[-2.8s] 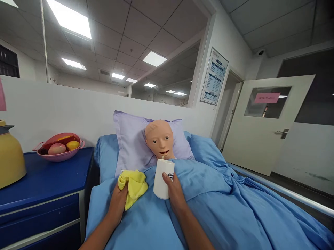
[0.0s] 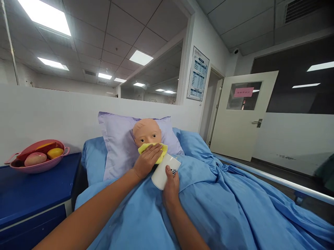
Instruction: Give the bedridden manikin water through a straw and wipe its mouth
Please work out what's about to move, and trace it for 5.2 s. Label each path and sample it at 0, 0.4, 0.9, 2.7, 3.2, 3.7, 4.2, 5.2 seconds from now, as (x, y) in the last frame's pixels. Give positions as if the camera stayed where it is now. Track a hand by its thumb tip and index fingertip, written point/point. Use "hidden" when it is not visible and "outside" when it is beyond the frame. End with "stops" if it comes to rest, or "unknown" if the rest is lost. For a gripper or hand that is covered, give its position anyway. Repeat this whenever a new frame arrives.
white cup with straw: (165, 172) (164, 172) (163, 171) (157, 181) (148, 178) (66, 174) (51, 176) (57, 174)
yellow cloth: (155, 151) (152, 155) (149, 155) (122, 188) (81, 180) outside outside outside
left hand: (158, 159)/(165, 152) (154, 162)/(162, 158) (154, 166)/(159, 162) (125, 180)/(129, 176) (97, 168)/(103, 171) (12, 190)/(9, 187) (17, 191)/(12, 180) (10, 187)/(16, 188)
right hand: (168, 165)/(169, 160) (166, 165)/(167, 161) (165, 166)/(166, 161) (151, 177)/(153, 171) (139, 177)/(145, 170) (49, 177)/(66, 165) (32, 181)/(52, 167) (40, 177)/(62, 165)

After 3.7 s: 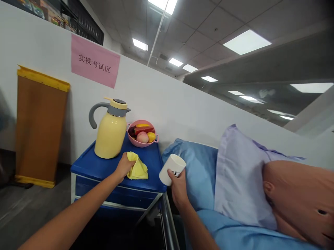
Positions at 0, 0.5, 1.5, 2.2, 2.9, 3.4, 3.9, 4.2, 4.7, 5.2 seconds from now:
white cup with straw: (172, 170) (155, 161) (157, 160) (157, 160) (157, 160) (157, 160) (154, 160) (146, 166) (112, 217) outside
yellow cloth: (137, 167) (132, 163) (134, 166) (136, 162) (136, 160) (125, 162) stops
yellow thermos jug with grey handle: (111, 131) (111, 131) (111, 131) (111, 131) (111, 131) (111, 131) (109, 135) (101, 133) (48, 121) (50, 145)
left hand: (137, 160)/(132, 154) (132, 157)/(129, 146) (131, 154)/(133, 155) (129, 151)/(131, 148) (126, 157)/(132, 150) (96, 123)/(96, 113) (103, 106)/(101, 113) (112, 98)/(109, 104) (137, 91)/(126, 86) unknown
right hand: (169, 170)/(176, 162) (149, 161)/(158, 154) (153, 159)/(163, 154) (127, 168)/(123, 168) (132, 163)/(133, 155) (157, 166)/(163, 162) (152, 154)/(159, 153) (142, 161)/(150, 156) (84, 232)/(122, 194) unknown

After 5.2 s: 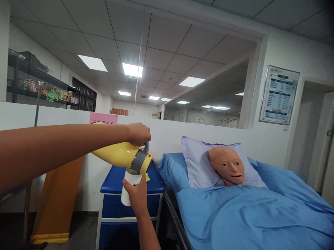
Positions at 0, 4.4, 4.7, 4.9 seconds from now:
yellow cloth: (147, 178) (147, 178) (142, 174) (141, 172)
left hand: (146, 141)/(144, 142) (116, 161)/(112, 160) (142, 181)/(141, 173) (144, 176)/(143, 172)

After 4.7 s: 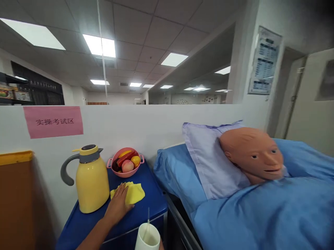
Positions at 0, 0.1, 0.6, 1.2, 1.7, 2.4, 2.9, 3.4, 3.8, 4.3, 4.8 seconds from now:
white cup with straw: hidden hidden outside outside (322, 212) (327, 209) (333, 213) (332, 214) (331, 214) stops
yellow cloth: (130, 193) (129, 190) (174, 217) (271, 205) (263, 198) (269, 203) (272, 207) stops
left hand: (132, 204)/(130, 188) (134, 193)/(132, 186) (170, 207)/(170, 204) (249, 190)/(245, 186) (251, 197)/(253, 188) (252, 196)/(254, 190) (254, 199)/(254, 192) (256, 199)/(256, 193) stops

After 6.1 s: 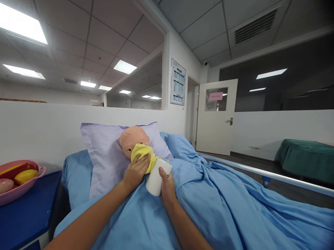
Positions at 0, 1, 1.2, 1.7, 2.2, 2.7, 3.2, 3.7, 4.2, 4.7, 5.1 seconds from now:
white cup with straw: (158, 177) (157, 180) (157, 177) (157, 178) (156, 178) (151, 181) (148, 185) stops
yellow cloth: (144, 156) (148, 163) (150, 147) (140, 165) (142, 160) (128, 176) (127, 190) (126, 193) stops
left hand: (148, 170)/(153, 161) (145, 166)/(147, 158) (151, 152)/(151, 143) (143, 171)/(152, 168) (146, 166)/(152, 164) (127, 172)/(126, 166) (120, 184)/(127, 182) (118, 185)/(126, 183) (119, 186)/(125, 183) (118, 186)/(125, 184) (122, 185)/(126, 183)
right hand: (160, 166)/(160, 163) (159, 166)/(158, 163) (159, 166)/(158, 164) (158, 166)/(157, 163) (158, 167)/(157, 163) (149, 174)/(151, 167) (143, 180)/(144, 172) (143, 174)/(144, 172) (145, 171)/(144, 172) (147, 169)/(144, 172) (147, 172)/(146, 170)

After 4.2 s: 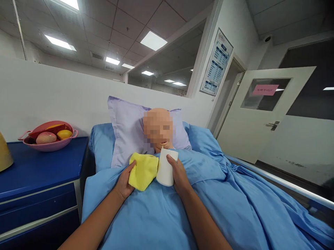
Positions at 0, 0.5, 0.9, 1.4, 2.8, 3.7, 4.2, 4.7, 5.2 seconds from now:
white cup with straw: (167, 167) (168, 166) (168, 167) (175, 165) (175, 165) (175, 165) (172, 166) (171, 167) (163, 170)
yellow cloth: (143, 171) (143, 170) (143, 171) (168, 134) (173, 135) (168, 138) (149, 155) (140, 168) (129, 185)
left hand: (137, 162)/(143, 161) (137, 162)/(143, 161) (141, 162)/(144, 161) (168, 142)/(173, 138) (173, 146)/(179, 144) (171, 147)/(174, 147) (146, 159)/(154, 154) unknown
right hand: (167, 155)/(164, 156) (169, 154)/(164, 156) (169, 156)/(166, 154) (179, 156)/(178, 151) (180, 155)/(178, 151) (179, 154)/(177, 152) (177, 156)/(175, 152) (168, 161)/(172, 154) (158, 165)/(166, 159)

